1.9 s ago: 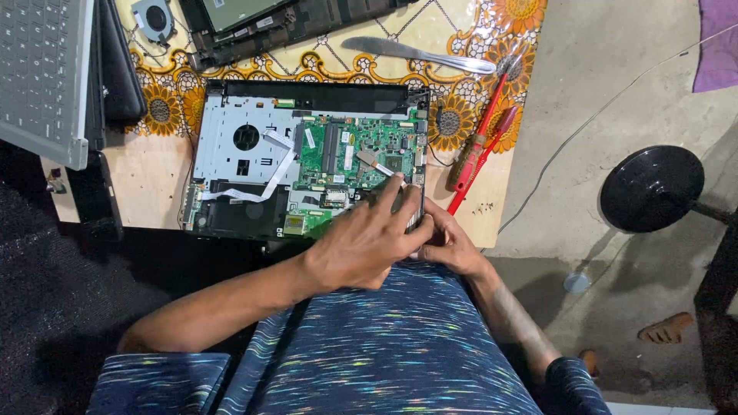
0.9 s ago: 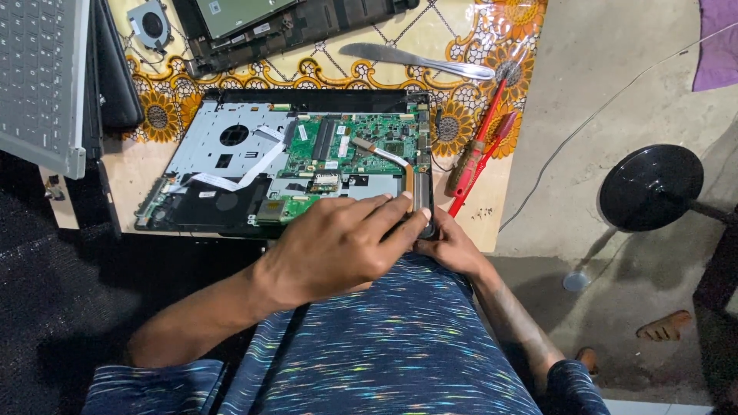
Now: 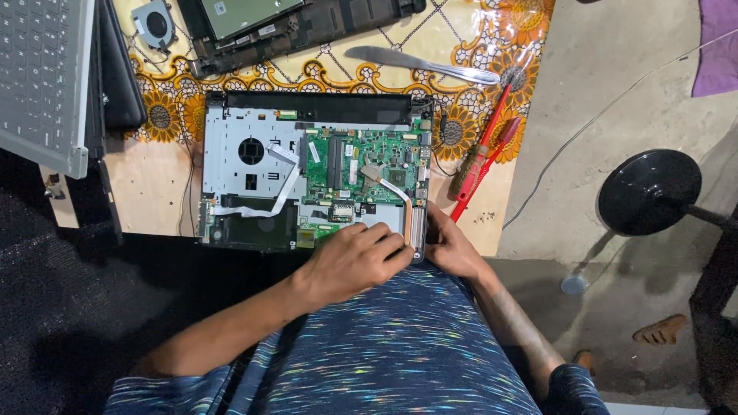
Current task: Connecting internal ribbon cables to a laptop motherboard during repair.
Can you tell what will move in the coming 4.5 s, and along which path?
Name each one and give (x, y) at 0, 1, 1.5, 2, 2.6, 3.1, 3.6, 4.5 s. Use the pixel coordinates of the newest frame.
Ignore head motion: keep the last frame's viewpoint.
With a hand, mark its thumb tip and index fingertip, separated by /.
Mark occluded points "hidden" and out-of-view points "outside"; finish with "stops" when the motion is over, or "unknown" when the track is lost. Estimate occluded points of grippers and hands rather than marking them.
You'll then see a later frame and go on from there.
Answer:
left hand: (393, 250)/(404, 251) (402, 161)/(400, 152) (415, 122)/(402, 125) (409, 131)/(400, 138) (413, 149)/(401, 145) (397, 141)/(411, 133) (403, 140)/(414, 134) (402, 146)/(405, 148)
right hand: (412, 249)/(403, 212) (400, 258)/(411, 231) (399, 254)/(416, 232) (400, 253)/(417, 231) (397, 253)/(415, 232) (406, 249)/(418, 232) stops

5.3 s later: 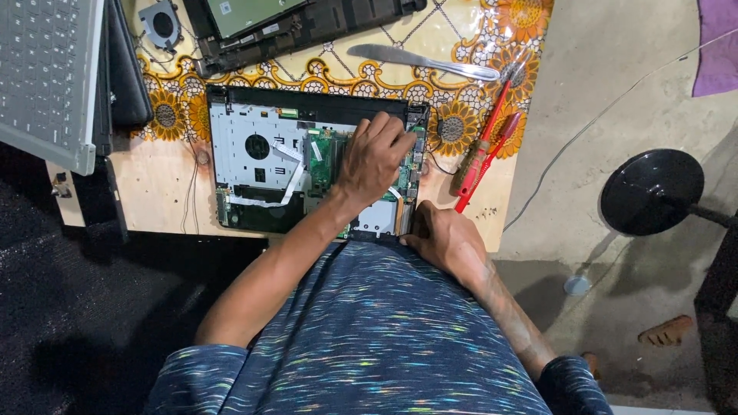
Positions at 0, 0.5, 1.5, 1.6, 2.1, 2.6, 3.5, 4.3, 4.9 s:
thin black display cable: (439, 167) (439, 167) hidden hidden hidden hidden (422, 126) (420, 127) (408, 142)
left hand: (397, 143)/(406, 143) (400, 143)/(405, 138) (397, 143)/(398, 143) (396, 143)/(397, 142) (396, 147)/(397, 143) (407, 154)/(411, 144) (387, 89)/(390, 79) (399, 151)/(406, 133) (385, 180)/(392, 157)
right hand: (406, 241)/(419, 226) (435, 196)/(437, 196) (453, 158)/(459, 159) (473, 146)/(472, 151) (423, 172)/(425, 175) (404, 184)/(410, 186) (427, 127)/(436, 105) (430, 125)/(426, 100) (412, 158)/(402, 139)

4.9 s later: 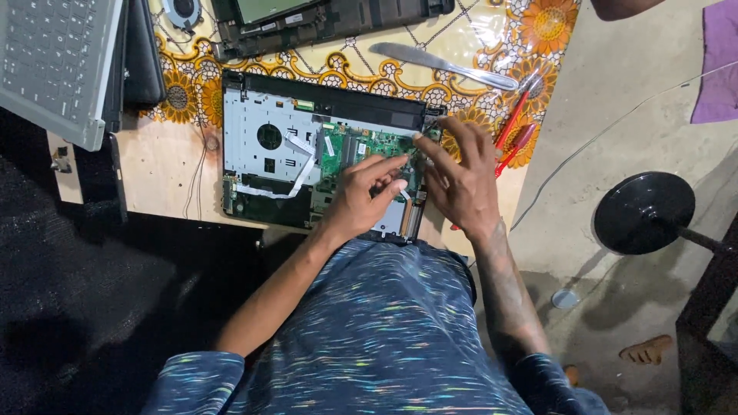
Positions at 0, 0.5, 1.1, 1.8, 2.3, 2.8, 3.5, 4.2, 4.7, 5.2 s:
thin black display cable: (424, 145) (390, 165) (390, 165) (386, 156) (384, 131) (389, 130) (395, 134) stops
left hand: (398, 181)/(408, 159) (370, 192)/(373, 161) (381, 187)/(378, 172) (365, 158)/(370, 148) (359, 137)/(371, 130) (364, 137)/(375, 129) (367, 133)/(383, 126) (367, 138)/(385, 128) (364, 130)/(388, 135) (365, 136)/(376, 146)
right hand: (427, 161)/(419, 141) (402, 177)/(395, 165) (402, 170)/(398, 162) (402, 164)/(398, 157) (402, 144)/(396, 141) (435, 161)/(430, 162) (433, 169)/(429, 169) stops

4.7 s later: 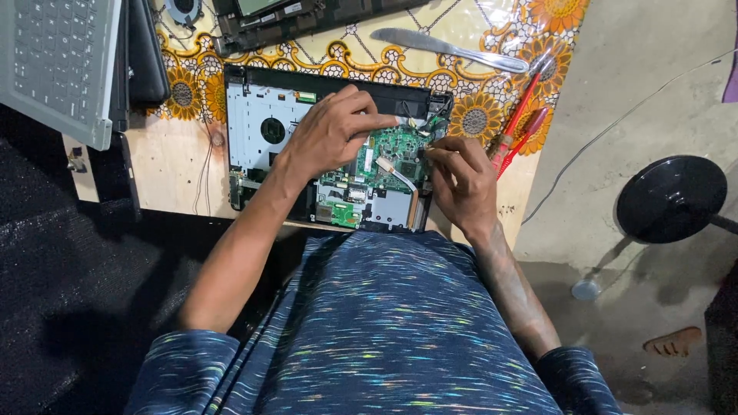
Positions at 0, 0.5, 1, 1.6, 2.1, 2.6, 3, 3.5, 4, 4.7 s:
left hand: (365, 120)/(390, 125) (367, 127)/(379, 137) (371, 127)/(377, 127) (369, 124)/(381, 127) (370, 127)/(379, 126) (368, 127)/(370, 128) (368, 127)/(372, 128) (366, 127)/(369, 128) (364, 122)/(375, 118) (367, 123)/(372, 121)
right hand: (436, 156)/(429, 158) (435, 158)/(433, 158) (475, 158)/(464, 157) (524, 165)/(517, 161) (522, 164)/(515, 160) (520, 164)/(514, 162) (522, 164)/(515, 160) (521, 166)/(513, 161) stops

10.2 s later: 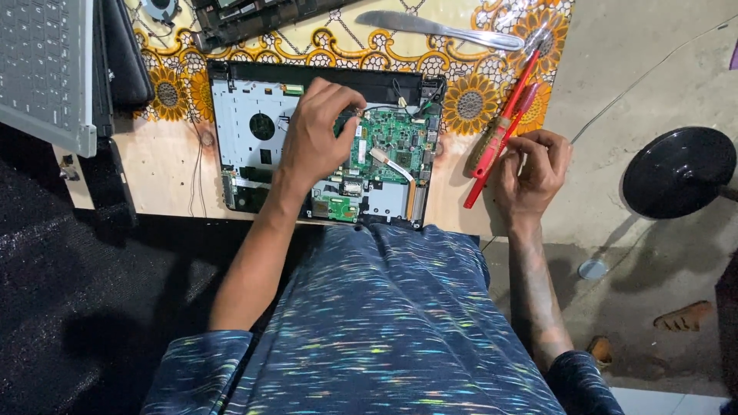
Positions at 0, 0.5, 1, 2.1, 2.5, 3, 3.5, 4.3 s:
left hand: (357, 117)/(362, 109) (354, 135)/(354, 107) (358, 137)/(358, 109) (365, 132)/(363, 109) (367, 132)/(367, 102) (361, 133)/(371, 95) (362, 149)/(373, 113) (370, 143)/(383, 112)
right hand: (514, 149)/(514, 142) (515, 150)/(511, 143) (516, 149)/(509, 144) (513, 150)/(511, 143) (438, 178)/(431, 169) (422, 186)/(423, 165) (423, 192)/(425, 168) (422, 188)/(424, 172)

